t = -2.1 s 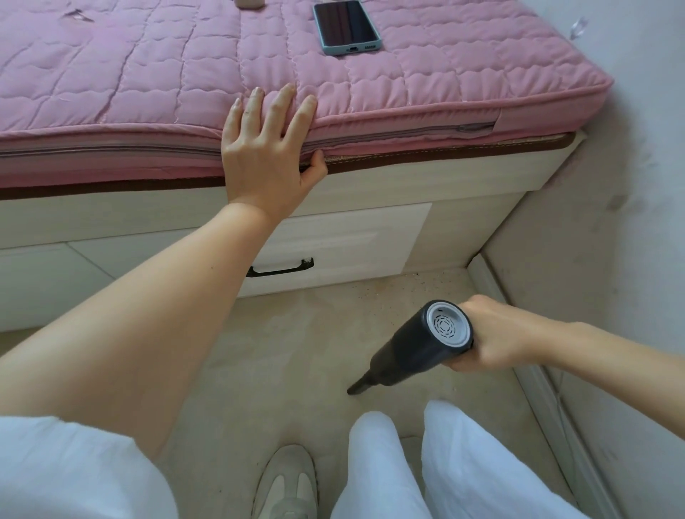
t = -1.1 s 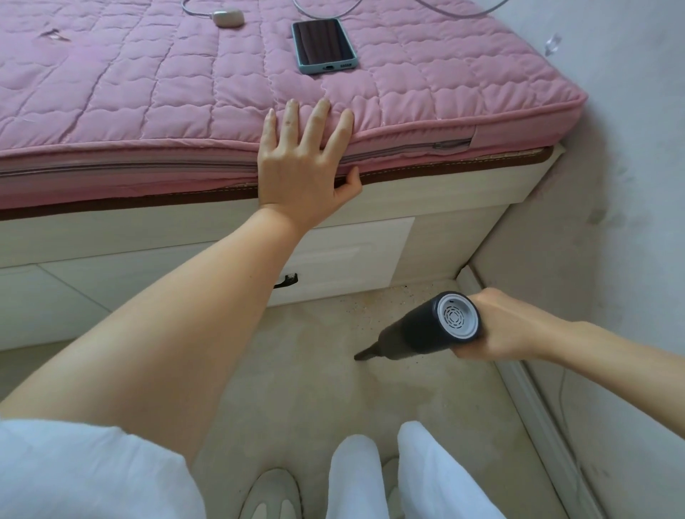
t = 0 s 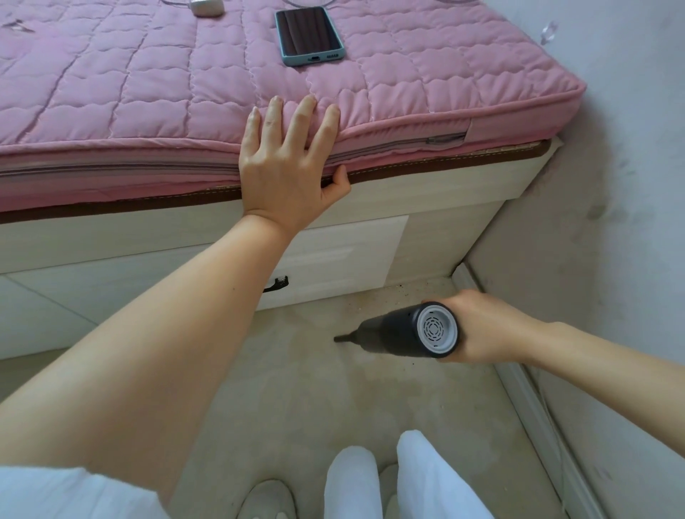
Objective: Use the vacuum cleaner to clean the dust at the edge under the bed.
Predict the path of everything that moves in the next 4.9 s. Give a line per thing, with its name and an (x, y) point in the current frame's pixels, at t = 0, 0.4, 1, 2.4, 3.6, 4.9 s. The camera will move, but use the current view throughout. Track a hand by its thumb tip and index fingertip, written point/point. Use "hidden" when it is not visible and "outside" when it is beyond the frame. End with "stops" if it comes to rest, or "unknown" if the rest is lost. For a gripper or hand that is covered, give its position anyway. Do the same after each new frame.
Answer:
black handheld vacuum cleaner: (405, 332) (413, 330) (397, 307) (425, 323) (406, 309) (434, 310)
left hand: (334, 149)/(319, 102) (334, 150)/(320, 102) (332, 152)/(318, 104) (328, 150)/(316, 104) (332, 149)/(320, 104) (369, 143)/(353, 88)
right hand: (431, 352)/(427, 332) (437, 350)/(442, 329) (414, 324)/(422, 305) (464, 339)/(475, 324) (437, 327)/(438, 310) (471, 327)/(485, 310)

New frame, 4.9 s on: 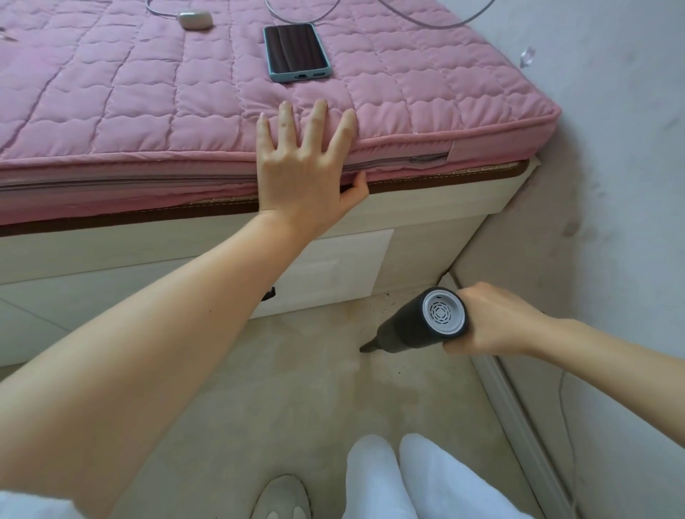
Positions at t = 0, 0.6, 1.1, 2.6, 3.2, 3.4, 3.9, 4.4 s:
black handheld vacuum cleaner: (416, 323) (388, 295) (410, 300) (431, 332) (448, 333) (444, 324) (425, 302) (412, 293)
left hand: (354, 161)/(338, 108) (372, 158)/(352, 109) stops
right hand: (453, 340)/(465, 325) (405, 312)/(401, 288) (435, 321)/(440, 304) (469, 350)/(479, 333) (490, 350)/(499, 332) (485, 343)/(494, 327) (457, 325)/(467, 312) (438, 315)/(441, 300)

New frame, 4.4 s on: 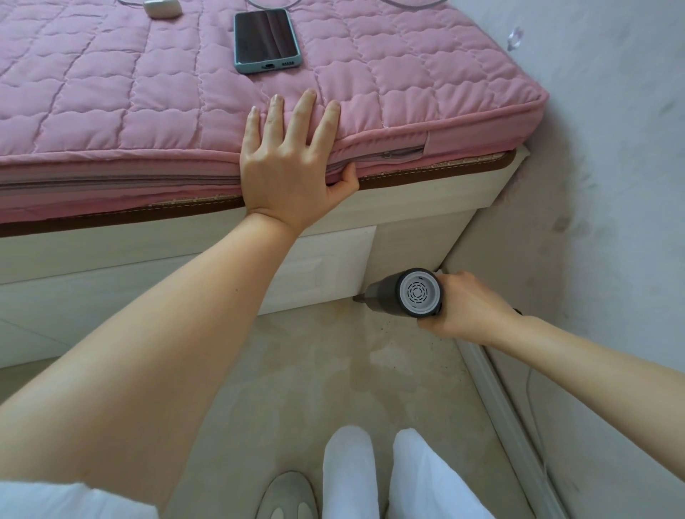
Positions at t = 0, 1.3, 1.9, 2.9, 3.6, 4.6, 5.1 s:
black handheld vacuum cleaner: (394, 294) (433, 298) (446, 307) (457, 318) (465, 318) (490, 314) (490, 319)
right hand: (421, 316)/(423, 301) (439, 326)/(448, 326) (432, 330)/(440, 331) (443, 339)/(454, 345) (453, 339)/(466, 352) (479, 330)/(492, 348) (479, 338)/(490, 351)

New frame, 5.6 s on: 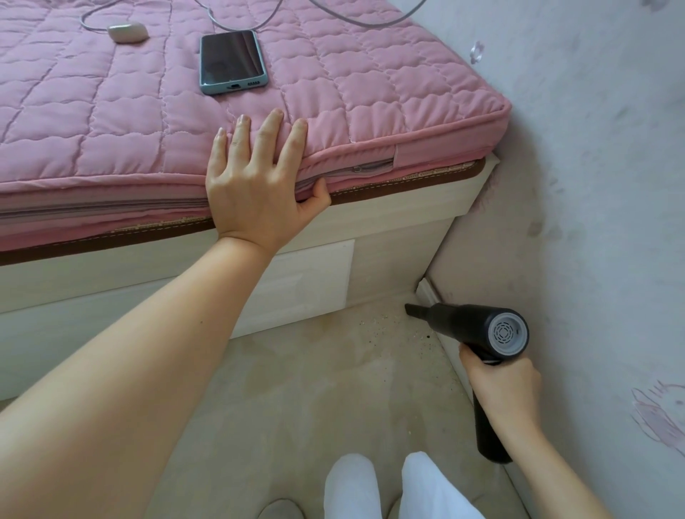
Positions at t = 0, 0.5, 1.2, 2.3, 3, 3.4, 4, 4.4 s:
black handheld vacuum cleaner: (476, 326) (444, 321) (433, 330) (432, 347) (472, 339) (479, 333) (489, 348) (491, 350)
left hand: (310, 165)/(287, 119) (313, 165)/(287, 120) (311, 164)/(287, 120) (394, 160)/(380, 109) stops
right hand: (465, 347)/(477, 359) (441, 343)/(453, 351) (429, 357)/(441, 363) (433, 376)/(455, 391) (468, 364)/(488, 379) (475, 358)/(491, 368) (484, 376)/(505, 395) (483, 378)/(499, 386)

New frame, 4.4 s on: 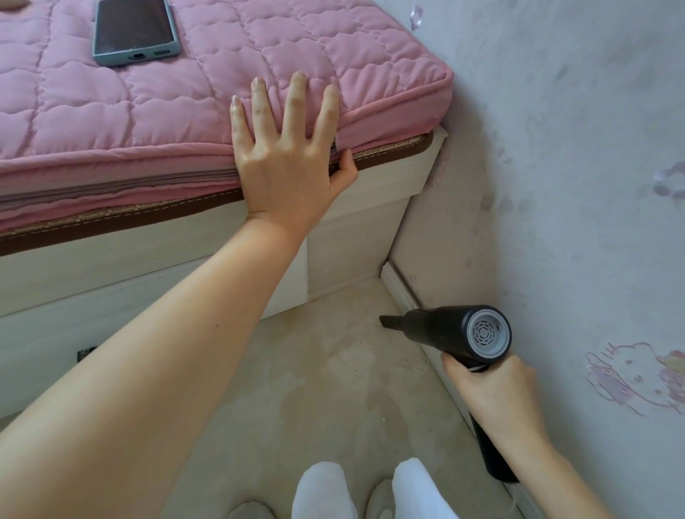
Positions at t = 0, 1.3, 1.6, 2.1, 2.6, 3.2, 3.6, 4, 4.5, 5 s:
black handheld vacuum cleaner: (454, 330) (412, 350) (419, 348) (435, 354) (460, 345) (464, 334) (466, 337) (462, 334) (486, 360) (482, 354)
right hand: (447, 359)/(464, 365) (417, 384)/(444, 392) (427, 380)/(450, 385) (444, 387)/(470, 395) (469, 376)/(491, 384) (466, 358)/(488, 361) (469, 361)/(493, 367) (467, 359)/(491, 370) (490, 387)/(511, 394) (487, 381)/(507, 390)

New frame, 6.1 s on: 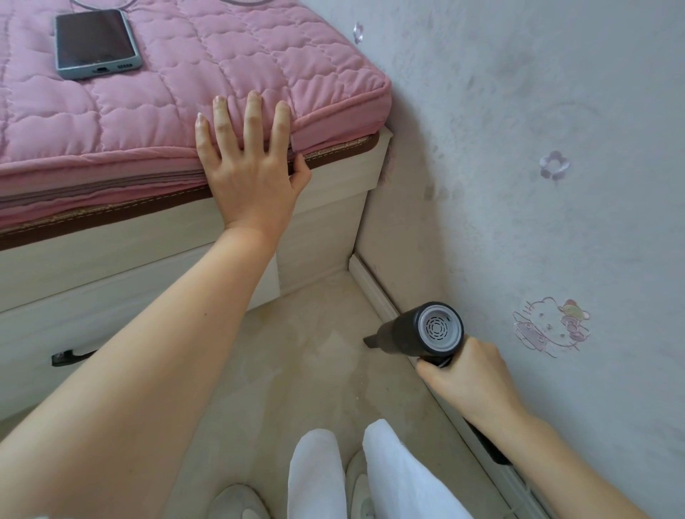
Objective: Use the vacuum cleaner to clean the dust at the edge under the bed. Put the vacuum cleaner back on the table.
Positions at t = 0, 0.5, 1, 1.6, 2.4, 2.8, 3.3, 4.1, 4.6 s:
black handheld vacuum cleaner: (413, 332) (428, 330) (424, 347) (422, 327) (409, 346) (396, 330) (408, 284) (276, 75) outside
left hand: (283, 145)/(269, 103) (283, 146)/(267, 104) (285, 147)/(268, 106) (285, 147)/(268, 106) (285, 148)/(268, 108) (285, 148)/(269, 107) (280, 213)/(275, 141) (171, 144)/(136, 86) outside
right hand: (427, 363)/(447, 368) (439, 355)/(456, 362) (442, 380)/(457, 380) (440, 361)/(461, 368) (434, 374)/(454, 368) (422, 356)/(440, 350) (423, 325)/(443, 321) (268, 109)/(277, 125) outside

